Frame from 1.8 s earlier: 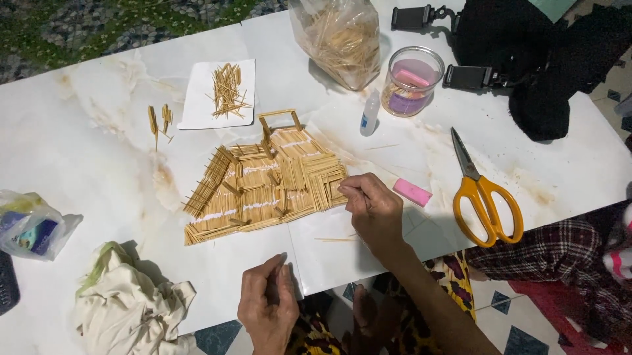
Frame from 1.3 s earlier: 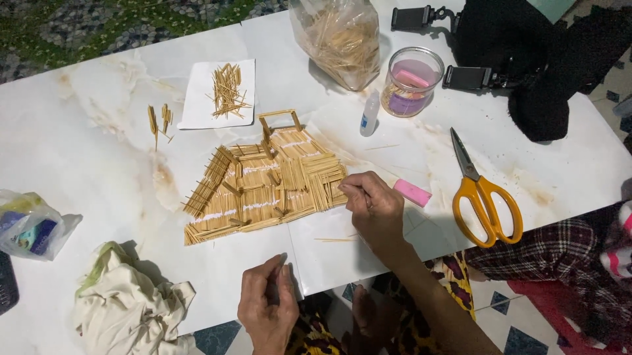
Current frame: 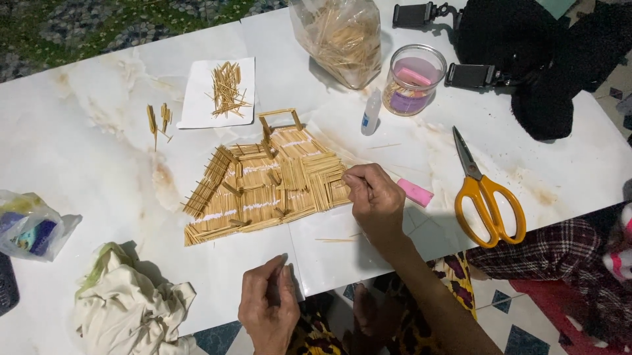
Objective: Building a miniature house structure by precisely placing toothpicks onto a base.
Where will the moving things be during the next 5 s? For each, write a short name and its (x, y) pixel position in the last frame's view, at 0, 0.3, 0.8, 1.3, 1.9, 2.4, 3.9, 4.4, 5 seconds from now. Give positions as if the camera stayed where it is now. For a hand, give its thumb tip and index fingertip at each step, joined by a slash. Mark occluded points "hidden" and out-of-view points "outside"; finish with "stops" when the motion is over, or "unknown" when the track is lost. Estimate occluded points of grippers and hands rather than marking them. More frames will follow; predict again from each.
left hand: (287, 272)/(280, 259) (287, 271)/(280, 257) (289, 269)/(282, 258) (291, 271)/(283, 258) (291, 272)/(283, 259) (291, 272)/(284, 259) (330, 326)/(334, 326) (317, 317)/(325, 295) (267, 288)/(261, 272)
right hand: (352, 180)/(346, 179) (353, 181)/(349, 180) (349, 181)/(345, 182) (351, 180)/(347, 180) (349, 182)/(347, 182) (347, 181)/(345, 180) (357, 326)/(354, 327) (363, 310)/(355, 308) (337, 198)/(332, 199)

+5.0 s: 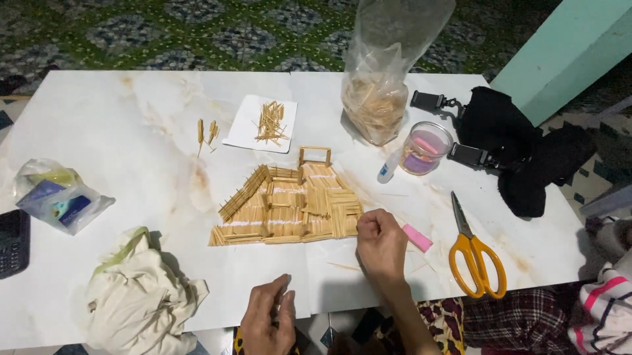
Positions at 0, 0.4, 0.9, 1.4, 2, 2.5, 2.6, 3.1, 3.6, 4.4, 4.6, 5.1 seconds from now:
thin wooden toothpick: hidden hidden hidden (369, 268) (366, 277) (366, 278) (366, 281) (368, 251) (370, 221) (366, 241) (360, 237) (360, 235)
left hand: (291, 297)/(287, 281) (289, 300)/(286, 282) (292, 302)/(286, 284) (343, 293)/(343, 273) (375, 303)/(372, 275) (374, 302)/(372, 275) (374, 302)/(371, 276) (369, 301)/(365, 277) stops
right hand: (365, 227)/(361, 228) (363, 226)/(359, 229) (376, 233)/(373, 231) (390, 273)/(381, 262) (386, 306)/(393, 284) (382, 316)/(387, 287) (387, 314)/(388, 291) (417, 277)/(412, 274) (388, 224)/(385, 221) (386, 236)/(386, 237) (380, 235)/(380, 237) (381, 235)/(381, 236)

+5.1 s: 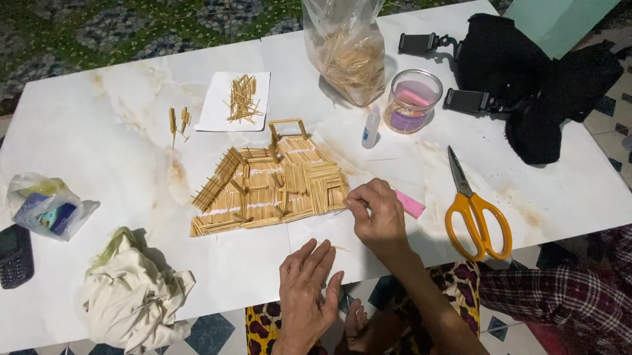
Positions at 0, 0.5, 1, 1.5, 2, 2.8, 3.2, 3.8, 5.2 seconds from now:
thin wooden toothpick: (340, 205) (346, 188) (335, 186) (339, 188) (340, 181) (329, 199) (358, 208) hidden hidden
left hand: (339, 276)/(335, 252) (338, 277)/(335, 251) (339, 276)/(335, 251) (340, 275)/(336, 250) (340, 277)/(336, 252) (340, 277)/(335, 253) (340, 275)/(334, 250) (333, 272)/(329, 243) (338, 271)/(342, 268)
right hand: (351, 203)/(350, 205) (357, 189)/(356, 187) (343, 185)/(341, 182) (350, 189)/(347, 187) (352, 185)/(348, 179) (339, 212)/(331, 207) (369, 217)/(362, 213) (336, 254)/(338, 245) (357, 285)/(351, 268)

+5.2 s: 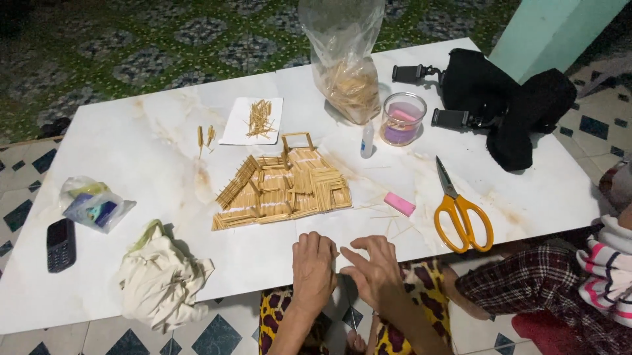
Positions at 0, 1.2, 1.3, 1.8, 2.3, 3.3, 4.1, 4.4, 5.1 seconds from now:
thin wooden toothpick: hidden (344, 207) (343, 200) (336, 192) (335, 192) (338, 190) (335, 185) stops
left hand: (331, 256)/(334, 252) (291, 252)/(290, 249) (290, 250)/(290, 246) (294, 246)/(293, 241) stops
right hand: (346, 267)/(341, 252) (362, 212)/(353, 208) (358, 203)/(351, 199) (353, 194)/(345, 191) (350, 195)/(342, 190) (355, 193)/(347, 187) (352, 190)/(340, 183) stops

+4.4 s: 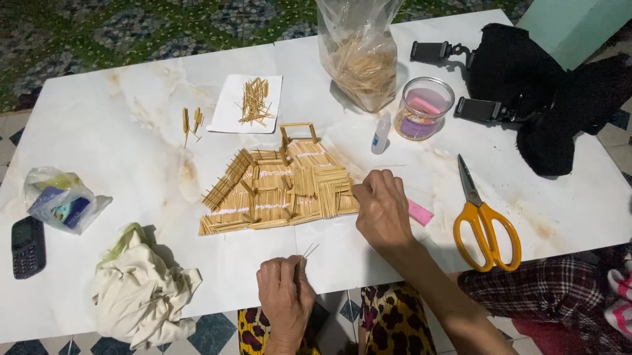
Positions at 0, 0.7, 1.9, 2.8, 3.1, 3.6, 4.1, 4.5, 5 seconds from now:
thin wooden toothpick: (347, 192) (344, 193) (346, 190) (351, 184) (349, 184) (349, 180) (336, 180) stops
right hand: (366, 196)/(354, 190) (363, 198)/(351, 191) (367, 196)/(353, 188) (366, 186)/(357, 182) (364, 186)/(356, 182) (367, 186)/(358, 179) (354, 177)/(349, 180) (352, 177)/(349, 179) (349, 177)/(346, 179)

